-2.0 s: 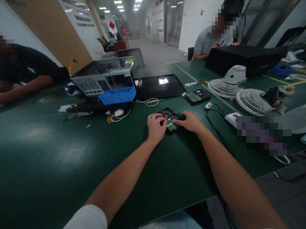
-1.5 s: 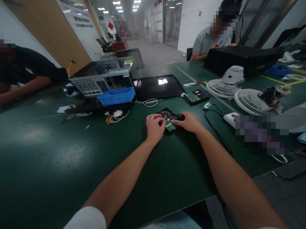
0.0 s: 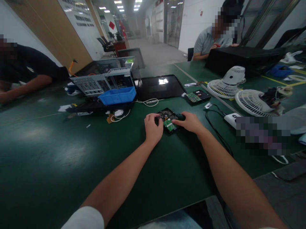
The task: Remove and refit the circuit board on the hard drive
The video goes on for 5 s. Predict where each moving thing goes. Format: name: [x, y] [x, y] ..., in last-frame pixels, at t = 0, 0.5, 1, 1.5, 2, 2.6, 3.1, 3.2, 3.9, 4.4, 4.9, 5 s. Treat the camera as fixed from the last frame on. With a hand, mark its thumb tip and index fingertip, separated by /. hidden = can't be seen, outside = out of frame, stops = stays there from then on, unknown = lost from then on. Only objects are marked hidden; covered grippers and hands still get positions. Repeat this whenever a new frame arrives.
screwdriver with dark green handle: [181, 117] [184, 114] [188, 102] [184, 105] [178, 108] stops
left hand: [160, 120]/[160, 116] [175, 135]/[170, 124] [169, 131]/[170, 123] [169, 131]/[170, 123] [169, 131]/[169, 122] [169, 131]/[169, 122] [169, 131]/[169, 122] [169, 131]/[170, 123] [172, 132]/[172, 123] stops
right hand: [172, 120]/[180, 119] [178, 112]/[182, 116] [186, 106]/[187, 99] [180, 107]/[190, 94] [174, 112]/[181, 96] [173, 113]/[179, 97] [173, 112]/[179, 97] [175, 112]/[179, 96] [175, 110]/[179, 99] [175, 110]/[178, 100] [175, 111]/[178, 98] [176, 111]/[178, 97]

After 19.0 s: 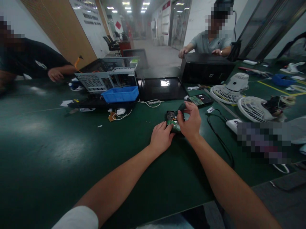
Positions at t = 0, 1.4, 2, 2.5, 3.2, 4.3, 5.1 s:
screwdriver with dark green handle: [181, 109] [181, 109] [181, 110] [182, 109] [182, 109] [181, 109] [200, 104]
small white scrap: [100, 126] [100, 126] [129, 126] [147, 126] [162, 108] hidden hidden
left hand: [174, 132]/[173, 124] [174, 132]/[173, 124] [148, 126]/[144, 125] [145, 124]/[140, 127] [149, 115]/[149, 102] [145, 120]/[146, 121] [163, 124]/[166, 122]
right hand: [180, 112]/[185, 103] [179, 113]/[184, 103] [179, 113]/[185, 103] [179, 113]/[185, 103] [179, 113]/[185, 103] [178, 113]/[184, 102] [196, 107]/[202, 97]

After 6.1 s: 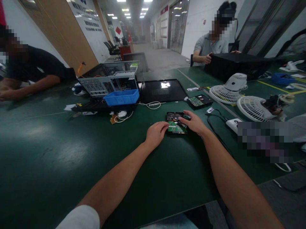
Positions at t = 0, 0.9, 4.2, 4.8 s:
black hard drive with green circuit board: [176, 123] [177, 123] [176, 133] [175, 130]
screwdriver with dark green handle: [186, 117] [185, 118] [180, 112] [180, 112]
right hand: [179, 118]/[182, 111] [179, 118]/[181, 111] [176, 113]/[180, 106] [177, 116]/[183, 99]

